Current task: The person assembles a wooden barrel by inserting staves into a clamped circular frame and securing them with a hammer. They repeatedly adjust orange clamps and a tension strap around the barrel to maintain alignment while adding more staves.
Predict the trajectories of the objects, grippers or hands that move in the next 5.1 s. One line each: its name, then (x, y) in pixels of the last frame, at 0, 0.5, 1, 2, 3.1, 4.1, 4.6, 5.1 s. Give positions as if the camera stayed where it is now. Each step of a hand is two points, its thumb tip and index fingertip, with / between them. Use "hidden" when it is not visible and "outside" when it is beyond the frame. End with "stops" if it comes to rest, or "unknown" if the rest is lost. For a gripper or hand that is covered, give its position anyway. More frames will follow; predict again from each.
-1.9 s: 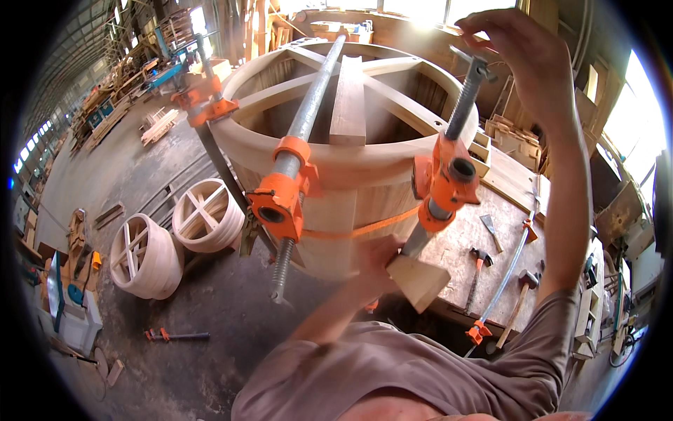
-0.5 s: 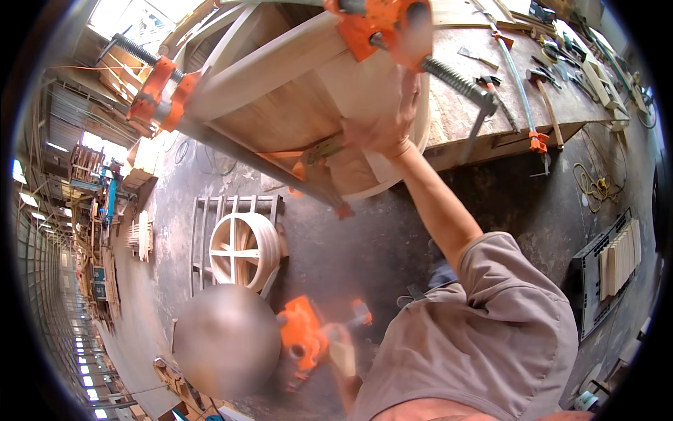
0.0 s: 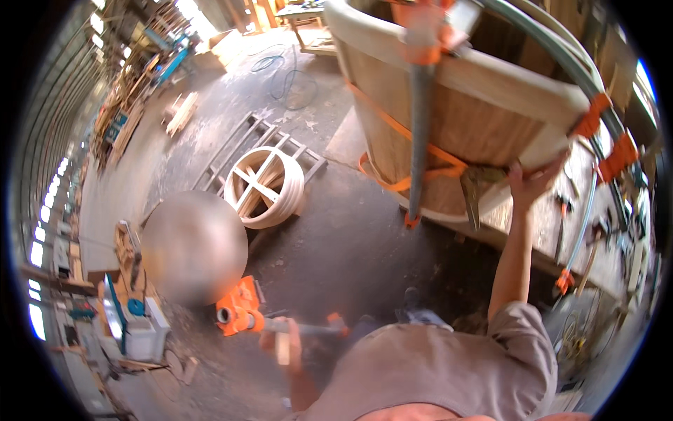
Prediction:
orange pipe clamp: (271, 325) (235, 285) (250, 271) (348, 168) (404, 138) (461, 163) (439, 141) (456, 143)
wooden wedge block: (282, 347) (249, 308) (264, 293) (335, 225) (373, 199) (409, 217) (374, 181) (386, 171)
large strapped wooden barrel: (463, 116) (463, 116) (447, 109) (491, 147) (484, 147) (488, 143) stops
left hand: (287, 321)/(285, 322) (253, 284)/(250, 285) (262, 272)/(257, 271) (374, 207)/(369, 203) (433, 185)/(432, 175) (456, 200)/(449, 188) (453, 196)/(446, 172) (461, 194)/(454, 168)
right hand: (515, 158)/(566, 152) (364, 74)/(367, 31) (379, 53)/(411, 25) (543, 144)/(564, 100) (529, 153)/(560, 109) (547, 29)/(548, 19) outside outside

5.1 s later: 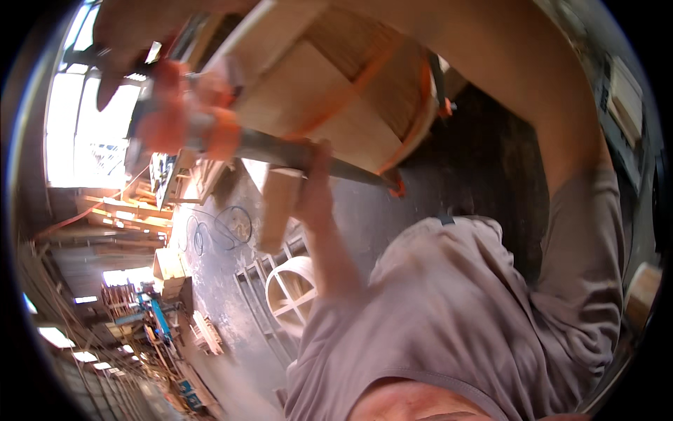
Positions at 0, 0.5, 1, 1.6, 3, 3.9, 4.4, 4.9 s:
orange pipe clamp: (252, 144) (258, 137) (258, 128) (259, 128) (281, 86) (302, 71) (317, 69) (310, 74)
wooden wedge block: (278, 208) (313, 180) (318, 172) (313, 166) (355, 102) (378, 119) (387, 116) (393, 122)
left hand: (327, 142)/(300, 141) (328, 140)/(310, 145) (330, 133)/(312, 141) (328, 131)/(310, 136) (337, 129)/(317, 111) (365, 139)/(331, 120) (371, 131)/(342, 118) (369, 133)/(341, 119)
right hand: (133, 59)/(133, 66) (141, 63)/(147, 59) (146, 61)/(155, 56) (145, 65)/(155, 52) (170, 6)/(166, 18) outside unknown

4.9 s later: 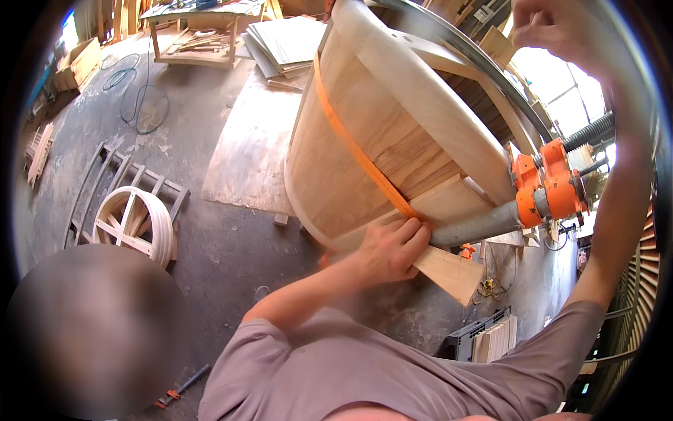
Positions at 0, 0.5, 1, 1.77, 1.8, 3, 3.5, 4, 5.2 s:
orange pipe clamp: (489, 223) (486, 217) (486, 213) (484, 219) (481, 213) (480, 220) (476, 210) (481, 223) (480, 228)
wooden wedge block: (449, 273) (449, 269) (446, 269) (436, 279) (436, 275) (430, 277) (432, 268) (438, 276) (454, 276)
left hand: (417, 252)/(426, 231) (420, 249)/(427, 227) (415, 249)/(427, 227) (427, 248)/(429, 224) (425, 245)/(427, 221) (427, 239)/(424, 224) (427, 241)/(420, 215) (422, 251)/(428, 223) (429, 246)/(433, 231)
right hand: (533, 37)/(530, 27) (571, 49)/(577, 72) (600, 86)/(592, 104) (612, 144)/(612, 128) (611, 139)/(612, 123) (583, 70)/(590, 88) (622, 110)/(590, 85) (600, 106)/(594, 120) (615, 86)/(608, 93)

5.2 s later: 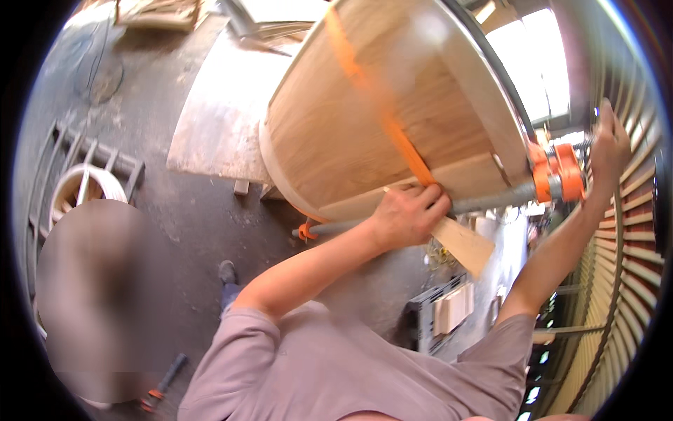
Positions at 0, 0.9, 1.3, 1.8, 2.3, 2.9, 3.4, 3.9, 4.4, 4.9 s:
orange pipe clamp: (478, 201) (503, 191) (429, 145) (407, 213) stops
orange pipe clamp: hidden (440, 187) (440, 187) (440, 187) (440, 187) (446, 176) (455, 197) (500, 265) (402, 283) (363, 360)
wooden wedge block: (463, 244) (432, 227) (384, 201) (366, 186) (398, 247) (407, 178) (407, 178) (407, 178) (407, 178) hidden
left hand: (431, 216)/(439, 202) (424, 213)/(428, 185) (384, 181)/(394, 156) (365, 189)/(358, 169) (377, 259)/(379, 243) (414, 196)/(410, 187) (446, 215)/(444, 216) (480, 306)/(482, 299) (455, 352)/(461, 343) (332, 360)/(335, 352)
right hand: (608, 107)/(599, 109) (589, 149)/(587, 144) (516, 316)/(502, 318) (523, 319)/(510, 323) (422, 237)/(423, 240) (420, 230)/(419, 233) (426, 270)/(424, 269) (420, 304)/(420, 301) (422, 331)/(421, 326) (445, 349)/(462, 340)

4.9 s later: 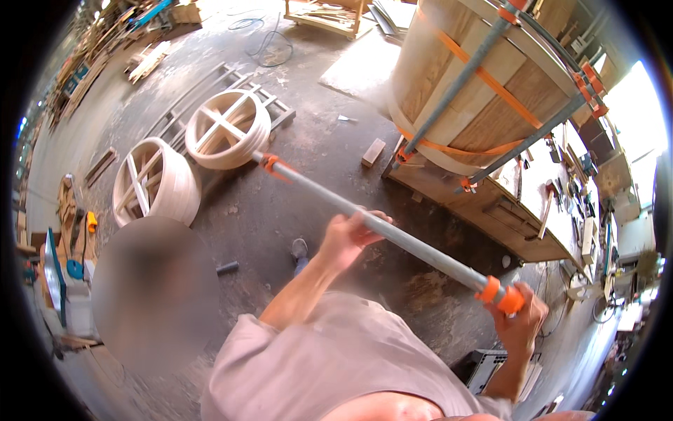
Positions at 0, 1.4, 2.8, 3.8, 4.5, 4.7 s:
orange pipe clamp: (389, 232) (257, 80) (372, 48) (412, 40) (428, 46) (422, 40)
large strapped wooden barrel: (478, 89) (491, 86) (464, 92) (477, 83) stops
left hand: (360, 211)/(368, 212) (267, 65)/(259, 74) (395, 45)/(386, 55) (430, 45)/(419, 56) (438, 52)/(430, 58) (435, 52)/(424, 58)
right hand: (490, 300)/(515, 287) (430, 5)/outside (469, 0)/outside (452, 12)/outside outside outside

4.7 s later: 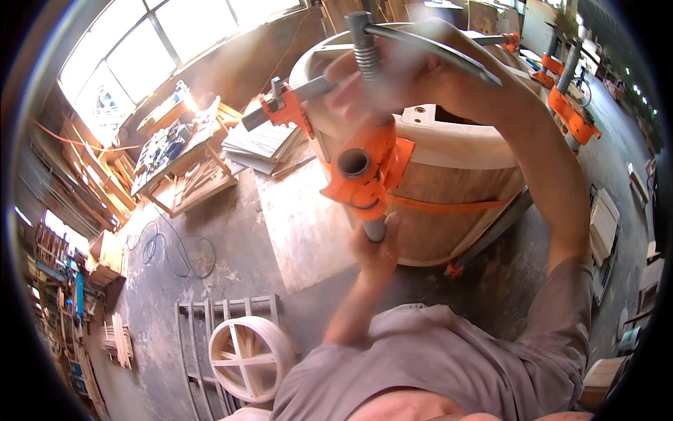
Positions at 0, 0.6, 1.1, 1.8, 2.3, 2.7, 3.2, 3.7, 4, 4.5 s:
orange pipe clamp: (371, 216) (384, 212) (375, 210) (387, 184) (388, 171) (387, 167) (372, 173) (332, 167) (345, 169) (349, 170)
left hand: (394, 212)/(386, 225) (406, 210)/(397, 214) (398, 211)/(389, 214) (404, 198)/(396, 201) (395, 190)/(384, 186) (395, 184)/(382, 185) (376, 191)/(376, 193) (356, 191)/(330, 165) (368, 183)/(352, 178) (362, 185)/(346, 174)
right hand: (366, 110)/(338, 75) (386, 104)/(357, 61) (374, 110)/(353, 73) (398, 73)/(368, 51) (394, 59)/(380, 46) (402, 54)/(397, 54) (381, 65)/(368, 42) (273, 19)/(290, 24) (292, 27)/(307, 20) (296, 39)/(310, 35)

